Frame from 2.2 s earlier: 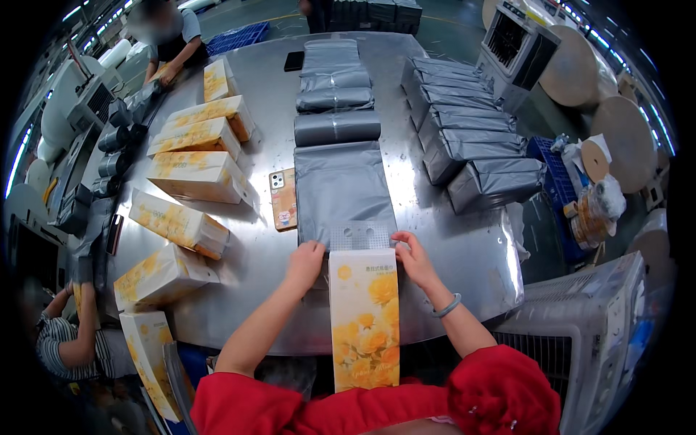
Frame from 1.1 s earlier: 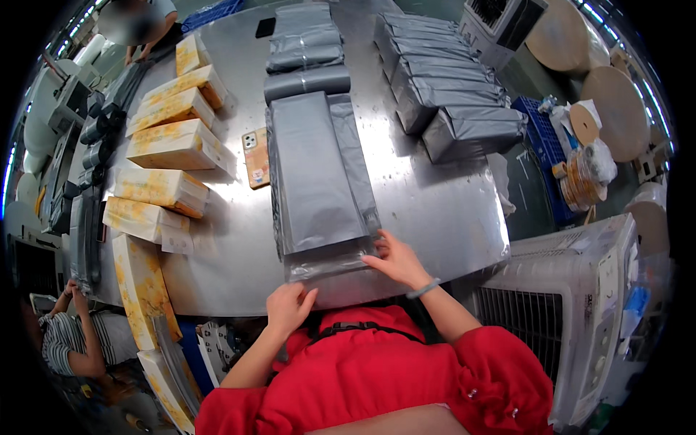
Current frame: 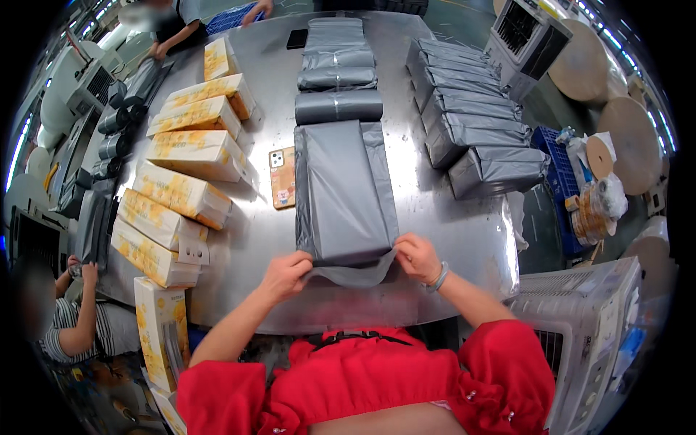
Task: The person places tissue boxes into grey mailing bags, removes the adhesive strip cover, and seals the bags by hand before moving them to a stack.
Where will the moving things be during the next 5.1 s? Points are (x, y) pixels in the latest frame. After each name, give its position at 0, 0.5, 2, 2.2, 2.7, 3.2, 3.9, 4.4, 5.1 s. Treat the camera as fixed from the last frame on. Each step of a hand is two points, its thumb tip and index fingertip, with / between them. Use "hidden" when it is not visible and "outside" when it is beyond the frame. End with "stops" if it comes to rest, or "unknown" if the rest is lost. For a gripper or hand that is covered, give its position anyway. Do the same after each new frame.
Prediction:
grey mailing bag: (344, 196) (340, 181) (464, 128) stops
yellow floral tissue box: hidden hidden (141, 359) (141, 359) (141, 359) (150, 243) (370, 307) (356, 302) hidden
grey mailing bag: hidden hidden (343, 197) (343, 197) (343, 197) (343, 197) (343, 188) (343, 180) (338, 211)
yellow floral tissue box: (152, 257) (152, 257) (152, 257) (141, 231) (185, 119) (194, 99) stops
yellow floral tissue box: (161, 221) (161, 221) (161, 221) (161, 221) (194, 90) (206, 73) stops
yellow floral tissue box: (183, 194) (183, 194) (183, 194) (183, 194) (209, 67) (226, 56) stops
yellow floral tissue box: (196, 154) (196, 154) (196, 154) (196, 154) (212, 52) (230, 39) stops
yellow floral tissue box: (196, 117) (196, 117) (196, 117) (196, 117) (207, 44) (226, 29) stops
left hand: (314, 271)/(309, 268) (306, 219)/(295, 205) (182, 266)/(157, 253) (164, 239)/(178, 240) (206, 104)/(210, 112) (155, 230)/(130, 221) (316, 258)/(321, 249) (319, 241)/(315, 238) (385, 300)/(380, 293)
right hand: (396, 251)/(399, 250) (386, 198)/(384, 194) (420, 248)/(420, 231) (430, 289)/(433, 273) (420, 294)/(424, 283) (360, 272)/(360, 245) (399, 236)/(392, 232) (385, 241)/(386, 239) (396, 297)/(393, 296)

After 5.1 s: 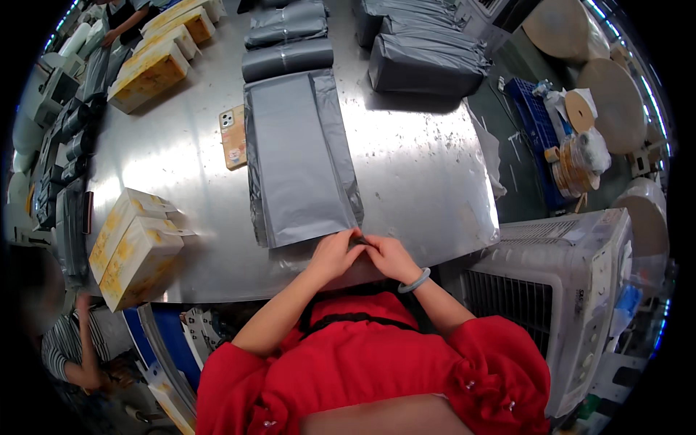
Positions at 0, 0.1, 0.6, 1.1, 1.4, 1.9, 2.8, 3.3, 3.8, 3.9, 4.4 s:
grey mailing bag: (296, 161) (298, 162) (299, 150) (308, 137) (327, 114) (459, 98) (463, 104) stops
yellow floral tissue box: hidden (142, 330) (142, 330) (142, 330) (142, 330) (135, 323) (338, 249) (334, 265) (342, 291) hidden hidden
grey mailing bag: hidden hidden hidden hidden (255, 151) (255, 151) (294, 136) (295, 141) (317, 207) (302, 169) (304, 159)
left hand: (353, 252)/(347, 245) (352, 266)/(350, 258) (272, 257)/(283, 249) (275, 189)/(271, 190) (322, 168)/(310, 146) (147, 317)/(115, 294) (276, 208)/(274, 192) (279, 209)/(274, 203) (300, 287)/(297, 283) (294, 270)/(286, 273) (323, 276)/(318, 274)
right hand: (366, 249)/(363, 248) (367, 254)/(359, 250) (363, 231)/(355, 229) (353, 172)/(360, 183) (380, 143)/(362, 151) (482, 118)/(484, 93) (349, 167)/(344, 162) (354, 188)/(356, 184) (370, 275)/(377, 267) (366, 250)/(376, 243) (369, 242)/(374, 242)

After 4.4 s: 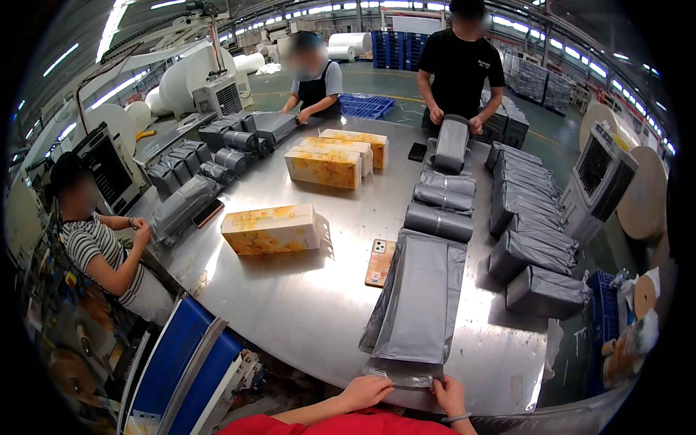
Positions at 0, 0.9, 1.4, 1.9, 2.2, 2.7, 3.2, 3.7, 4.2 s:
left hand: (390, 391)/(386, 388) (407, 400)/(405, 395) (432, 395)/(436, 387) (437, 388)/(439, 372) (421, 374)/(415, 364) (438, 383)/(437, 370) (439, 384)/(442, 376) (443, 385)/(441, 378) (427, 374)/(426, 377)
right hand: (433, 383)/(436, 384) (438, 383)/(442, 375) (441, 383)/(441, 379) (441, 380)/(438, 375) (432, 371)/(428, 367) (441, 382)/(438, 380) stops

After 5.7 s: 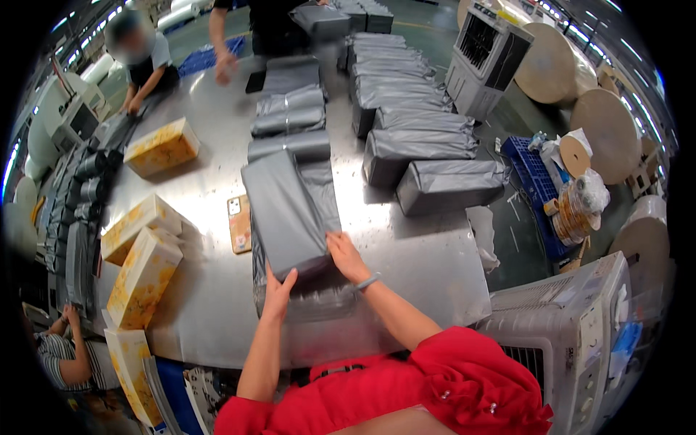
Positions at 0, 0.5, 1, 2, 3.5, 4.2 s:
grey mailing bag: (285, 214) (307, 217) (469, 227) (436, 211) stops
yellow floral tissue box: hidden (156, 431) (156, 431) (139, 324) (317, 345) (321, 363)
grey mailing bag: hidden hidden (300, 238) (300, 238) (297, 221) (305, 287)
left hand: (292, 273)/(271, 256) (313, 257)/(290, 243) (423, 202)/(420, 181) (184, 322)/(158, 301) (276, 268)/(277, 264) (282, 360)/(280, 359)
right hand: (330, 242)/(327, 236) (337, 237)/(338, 219) (497, 240)/(488, 198) (418, 252)/(423, 220) (347, 271)/(344, 268) (355, 336)/(358, 335)

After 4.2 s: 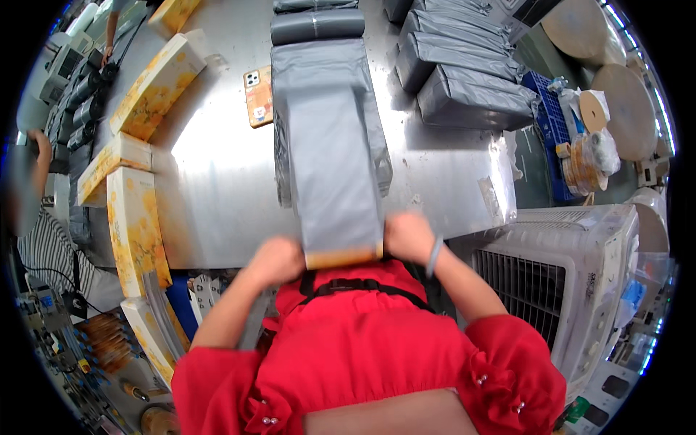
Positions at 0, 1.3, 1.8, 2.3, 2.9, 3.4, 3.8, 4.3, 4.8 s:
grey mailing bag: (332, 163) (331, 106) (333, 97) (435, 111) (496, 137) stops
yellow floral tissue box: (138, 231) (138, 231) (138, 231) (138, 231) (177, 119) (341, 217) (342, 220) (342, 223) hidden
grey mailing bag: hidden hidden hidden (320, 111) (320, 111) (322, 90) (321, 95) (326, 142) (323, 121)
left hand: (302, 252)/(299, 252) (295, 201)/(306, 195) (302, 141)/(291, 135) (371, 201)/(366, 166) (182, 130)/(169, 105) (304, 166)/(303, 158) (300, 166)/(294, 162) (308, 238)/(298, 239) (382, 215)/(379, 208)
right hand: (388, 221)/(389, 221) (399, 183)/(385, 179) (375, 124)/(382, 129) (464, 159)/(458, 116) (436, 129)/(445, 95) (376, 147)/(374, 139) (379, 153)/(381, 149) (388, 228)/(392, 229) (386, 215)/(381, 211)

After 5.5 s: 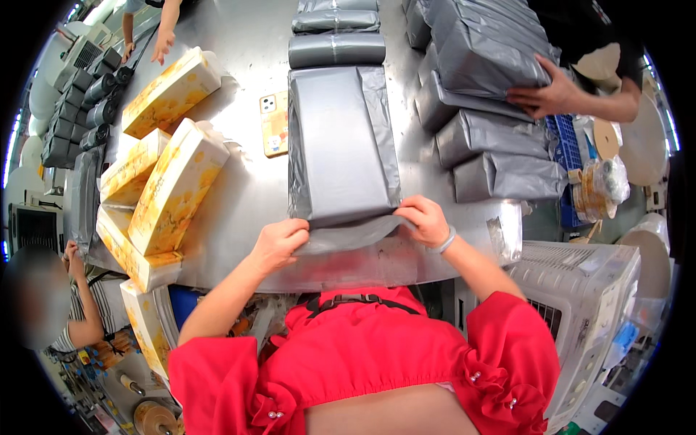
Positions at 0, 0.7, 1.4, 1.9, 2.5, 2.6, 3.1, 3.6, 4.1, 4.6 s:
grey mailing bag: (341, 149) (344, 131) (529, 111) (522, 102) (522, 102) (522, 102) (522, 102) (522, 102) hidden hidden
yellow floral tissue box: (177, 185) (177, 185) (176, 178) (351, 258) (352, 252) (351, 255) (356, 312) hidden hidden hidden
grey mailing bag: hidden hidden (308, 153) (308, 153) (350, 125) (349, 130) (326, 246) (317, 169) (363, 159) (369, 170)
yellow floral tissue box: hidden hidden (147, 257) (147, 257) (147, 257) (147, 257) (147, 257) (142, 235) (135, 132) (170, 51)
yellow floral tissue box: (136, 250) (136, 250) (136, 250) (136, 250) (136, 250) (136, 250) (136, 250) (136, 250) (142, 102) (166, 30)
yellow floral tissue box: (136, 166) (136, 166) (136, 166) (136, 166) (136, 166) (136, 166) (136, 166) (136, 166) (146, 77) (172, 15)
left hand: (303, 240)/(301, 237) (350, 202)/(325, 171) (179, 198)/(159, 155) (306, 234)/(304, 220) (312, 179)/(312, 172) (309, 170)/(308, 160) (317, 287)/(314, 282) (158, 243)/(134, 209) (142, 147)/(143, 107) (181, 60)/(177, 37)
right hand: (400, 220)/(399, 214) (381, 166)/(396, 133) (542, 138)/(557, 99) (386, 172)/(381, 164) (393, 185)/(394, 176) (394, 185)/(394, 174) (396, 281)/(394, 267) (392, 247)/(408, 245) (409, 263)/(420, 263) (412, 274)/(418, 269)

